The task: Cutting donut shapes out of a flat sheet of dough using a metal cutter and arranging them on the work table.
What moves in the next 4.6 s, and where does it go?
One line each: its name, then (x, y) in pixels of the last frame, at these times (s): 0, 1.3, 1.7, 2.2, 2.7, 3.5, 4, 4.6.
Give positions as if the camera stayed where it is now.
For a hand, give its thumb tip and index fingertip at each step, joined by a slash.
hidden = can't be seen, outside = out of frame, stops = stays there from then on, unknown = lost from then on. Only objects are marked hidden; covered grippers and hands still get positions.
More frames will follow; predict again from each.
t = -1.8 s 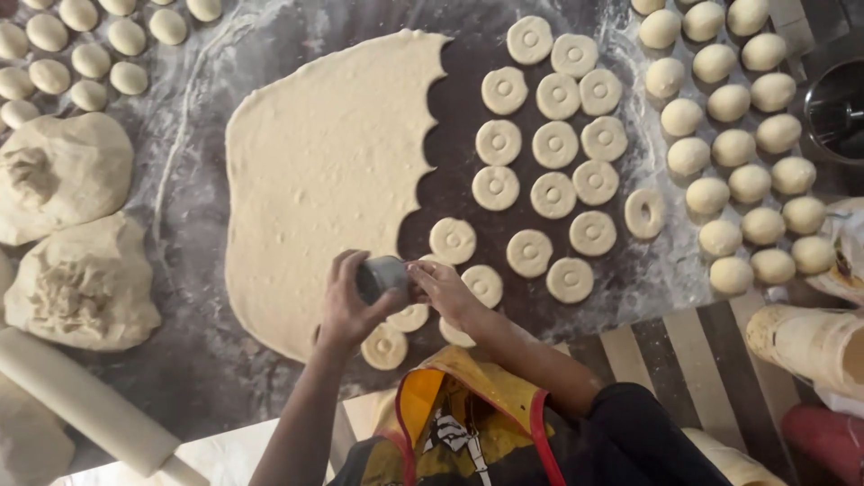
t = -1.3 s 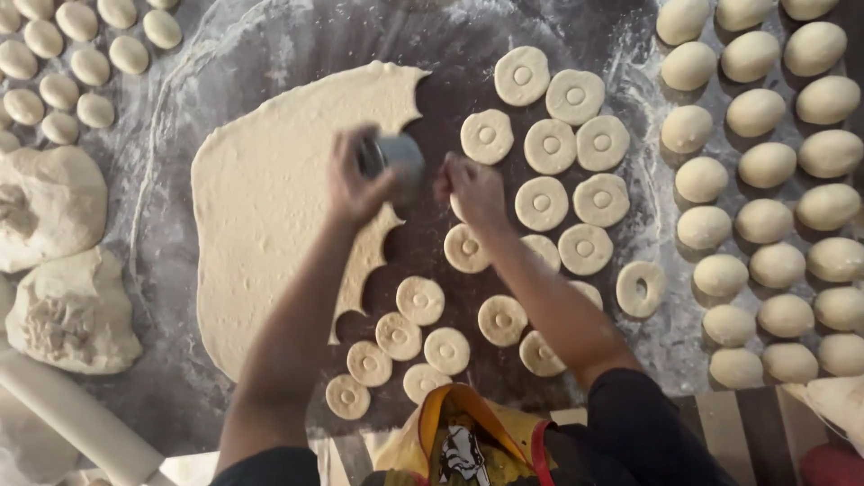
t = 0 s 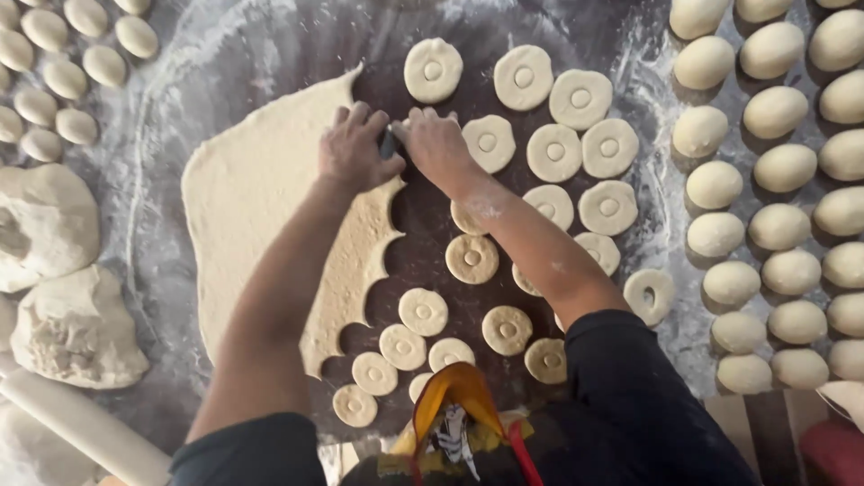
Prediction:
metal donut cutter: (385, 140) (333, 381) (285, 442) (258, 450) (321, 362) (385, 190) (328, 228) (364, 247)
dough round with stamped center: hidden (348, 152) (391, 157) (447, 139) (441, 117) stops
bunch of dough trimmings: hidden (397, 232) (397, 232) (397, 232) (407, 227) (421, 211) (413, 269) (411, 294)
left hand: (398, 167)/(386, 125) (324, 389)/(320, 346) (277, 452)/(272, 409) (249, 462)/(245, 418) (312, 368)/(306, 316) (406, 201)/(374, 170) (338, 234)/(314, 207) (382, 254)/(356, 227)
right hand: (406, 137)/(398, 126) (364, 149)/(371, 129) (392, 130)/(379, 119) (467, 120)/(457, 114) (429, 199)/(425, 188) (419, 207)/(424, 198) (417, 257)/(402, 227) (413, 279)/(417, 265)

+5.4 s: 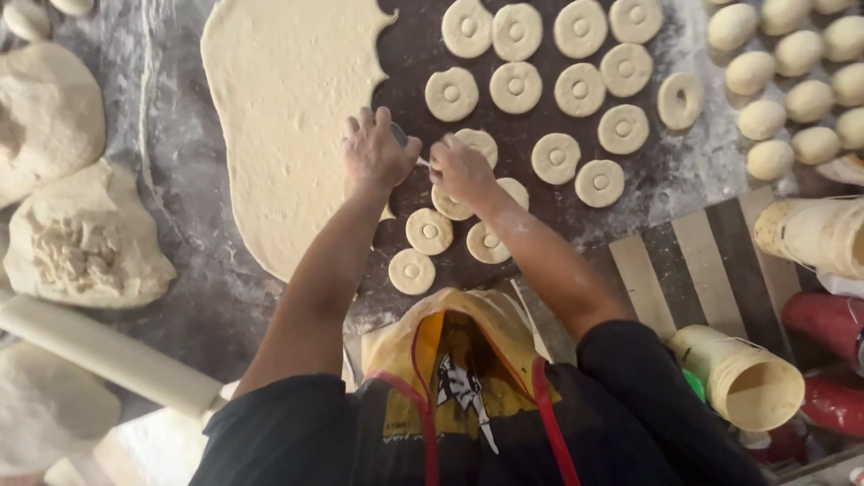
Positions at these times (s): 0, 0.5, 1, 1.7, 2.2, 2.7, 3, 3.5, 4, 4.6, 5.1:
metal donut cutter: (396, 135) (377, 189) (376, 175) (352, 205) (299, 239) (373, 234) (366, 211) (296, 288) (251, 325) stops
bunch of dough trimmings: (429, 165) (414, 196) (400, 226) (376, 251) (384, 275) (384, 267) (377, 290) (348, 311) (175, 380) hidden hidden
left hand: (414, 144)/(386, 118) (390, 203)/(375, 168) (394, 187)/(368, 162) (368, 216)/(344, 193) (302, 243)/(286, 220) (380, 245)/(374, 215) (379, 221)/(359, 197) (308, 297)/(273, 267) (330, 263)/(341, 241) (147, 247)/(117, 234) (152, 271)/(163, 268)
right hand: (430, 171)/(436, 160) (409, 218)/(402, 180) (404, 218)/(407, 207) (388, 250)/(386, 236) (380, 276)/(380, 242) (375, 264)/(381, 234) (398, 292)/(393, 279) (411, 281)/(400, 274) (361, 286)/(330, 259) (407, 238)/(402, 230) (423, 259)/(428, 253)

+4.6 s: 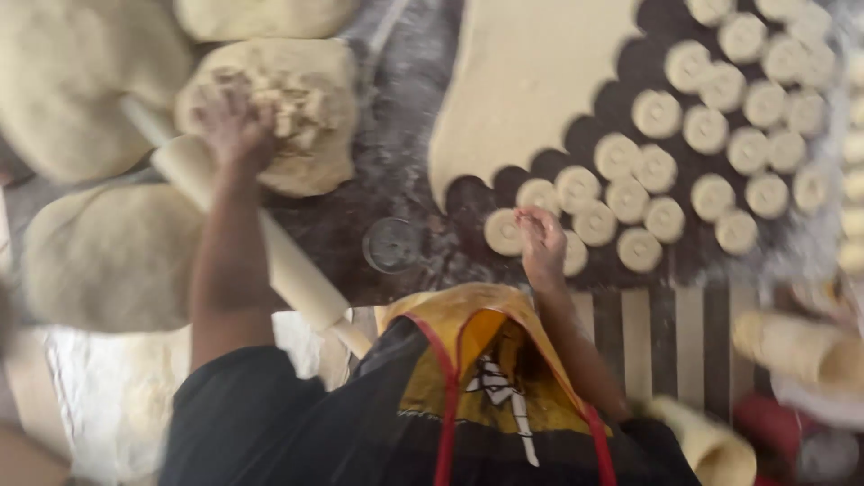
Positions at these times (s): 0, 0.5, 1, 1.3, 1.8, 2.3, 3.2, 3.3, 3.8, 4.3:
handful of dough centers: hidden hidden hidden (578, 200) hidden hidden hidden hidden (648, 172) (668, 195)
left hand: (269, 105)/(239, 75) (308, 129)/(308, 132) (450, 258)/(451, 254) (428, 262)/(428, 254) (407, 251)/(402, 252) (417, 262)/(406, 257) (412, 257)/(404, 256) (411, 254)/(402, 256) (408, 251)/(401, 252) (403, 250)/(398, 247)
right hand: (524, 219)/(521, 210) (513, 244)/(518, 241) (524, 206)/(527, 207) (577, 200)/(581, 188) (575, 217)/(576, 208) (523, 273)/(519, 257) (617, 170)/(622, 167) (599, 162)/(603, 157) (641, 169)/(646, 154) (661, 191)/(663, 183)

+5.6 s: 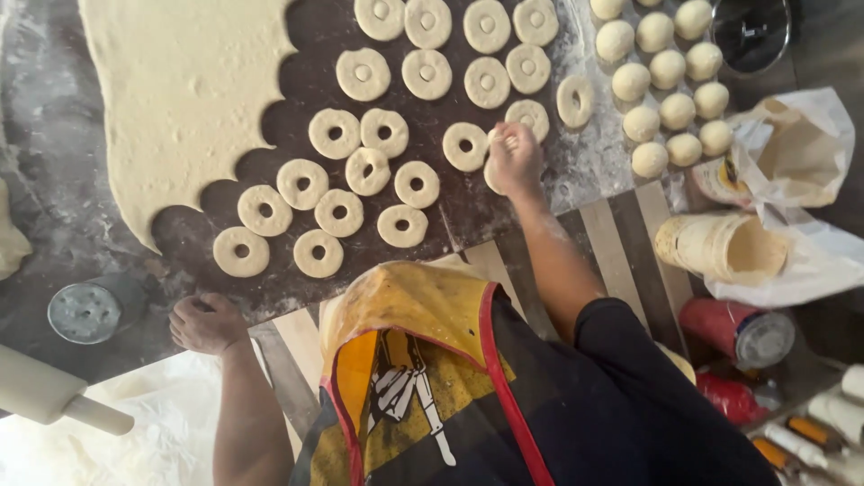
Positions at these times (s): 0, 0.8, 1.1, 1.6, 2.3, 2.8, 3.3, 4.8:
handful of dough centers: (508, 139) (539, 124) (550, 103) (554, 65) (501, 53) (457, 42) hidden outside
left hand: (203, 298)/(199, 301) (208, 294)/(203, 297) (212, 295)/(207, 300) (210, 301)/(204, 305) (214, 292)/(209, 299) (215, 290)/(209, 296) (225, 287)/(221, 294) outside
right hand: (492, 136)/(499, 130) (537, 118)/(542, 113) (549, 97)/(560, 80) (546, 67)/(554, 54) (525, 47)/(521, 32) (443, 43)/(447, 33) (369, 49)/(364, 36) (162, 288)/(170, 238)

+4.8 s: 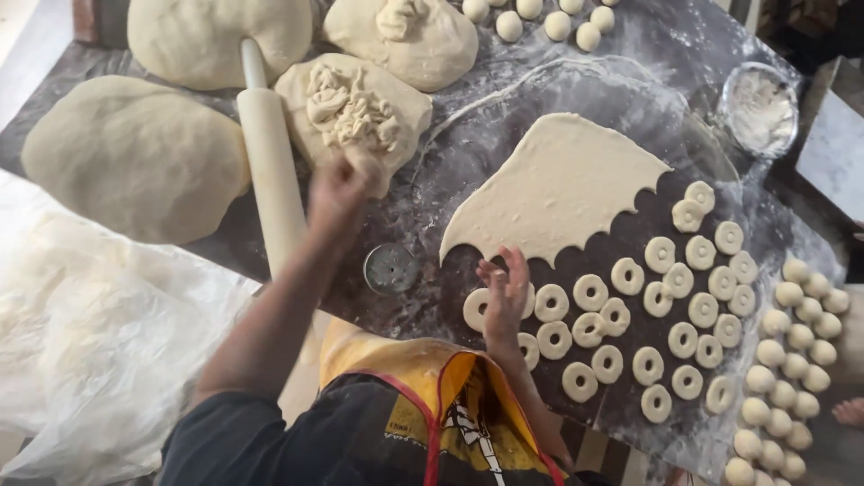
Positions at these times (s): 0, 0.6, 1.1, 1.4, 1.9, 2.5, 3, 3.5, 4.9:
raw dough donut: (479, 309) (479, 309) (479, 309) (479, 309) (492, 328) (601, 411) (687, 352) (675, 377) (675, 377)
raw dough donut: (525, 351) (525, 351) (525, 351) (517, 347) (520, 358) (598, 395) (688, 341) (679, 360) (679, 360)
raw dough donut: (524, 300) (524, 300) (524, 300) (524, 300) (524, 300) (524, 300) (524, 300) (524, 300) (660, 426)
raw dough donut: (551, 302) (551, 302) (551, 302) (551, 302) (551, 302) (551, 302) (551, 302) (551, 302) (660, 414)
left hand: (376, 160)/(379, 155) (402, 104)/(387, 68) (377, 93)/(372, 65) (483, 297)/(483, 278) (499, 329)/(493, 319) (611, 405)/(607, 386) (564, 373)/(558, 364) (471, 276)/(464, 266) (497, 337)/(494, 327)
right hand: (494, 269)/(510, 245) (483, 275)/(480, 267) (521, 321)/(522, 318) (513, 351)/(530, 357) (545, 361)/(544, 351) (644, 419)/(633, 399) (696, 378)/(699, 376) (557, 337)/(560, 324) (677, 442)/(673, 422)

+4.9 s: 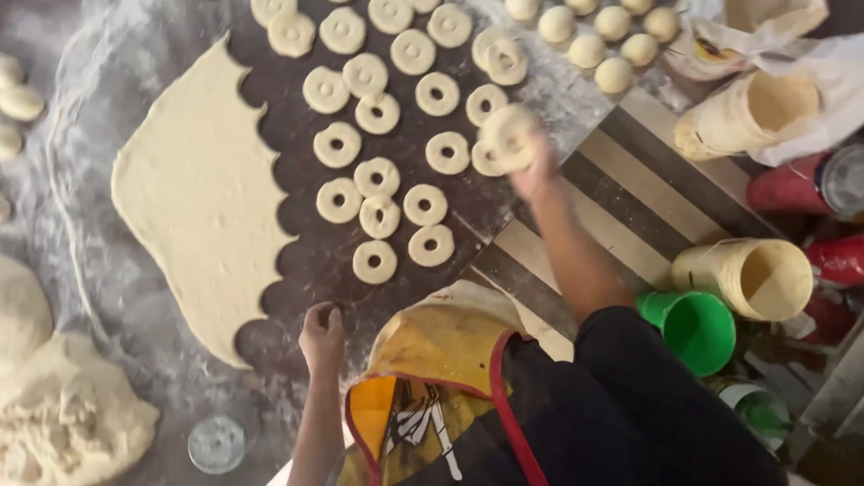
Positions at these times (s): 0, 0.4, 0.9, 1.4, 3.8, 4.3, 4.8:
raw dough donut: (510, 139) (545, 116) (545, 116) (545, 116) hidden hidden hidden
raw dough donut: (501, 130) (545, 92) (545, 92) (545, 92) hidden hidden hidden
raw dough donut: (374, 262) (374, 262) (385, 268) (424, 252) hidden hidden hidden
raw dough donut: (431, 246) (433, 249) (426, 242) (447, 267) hidden hidden hidden
left hand: (334, 309)/(328, 303) (360, 284)/(348, 274) (382, 274)/(376, 267) (389, 262)/(386, 254) (381, 295)/(379, 287) (377, 295)/(374, 288) (312, 317)/(309, 307)
right hand: (534, 127)/(519, 114) (440, 224)/(450, 222) (444, 232)/(449, 232) (449, 230)/(429, 228) unknown

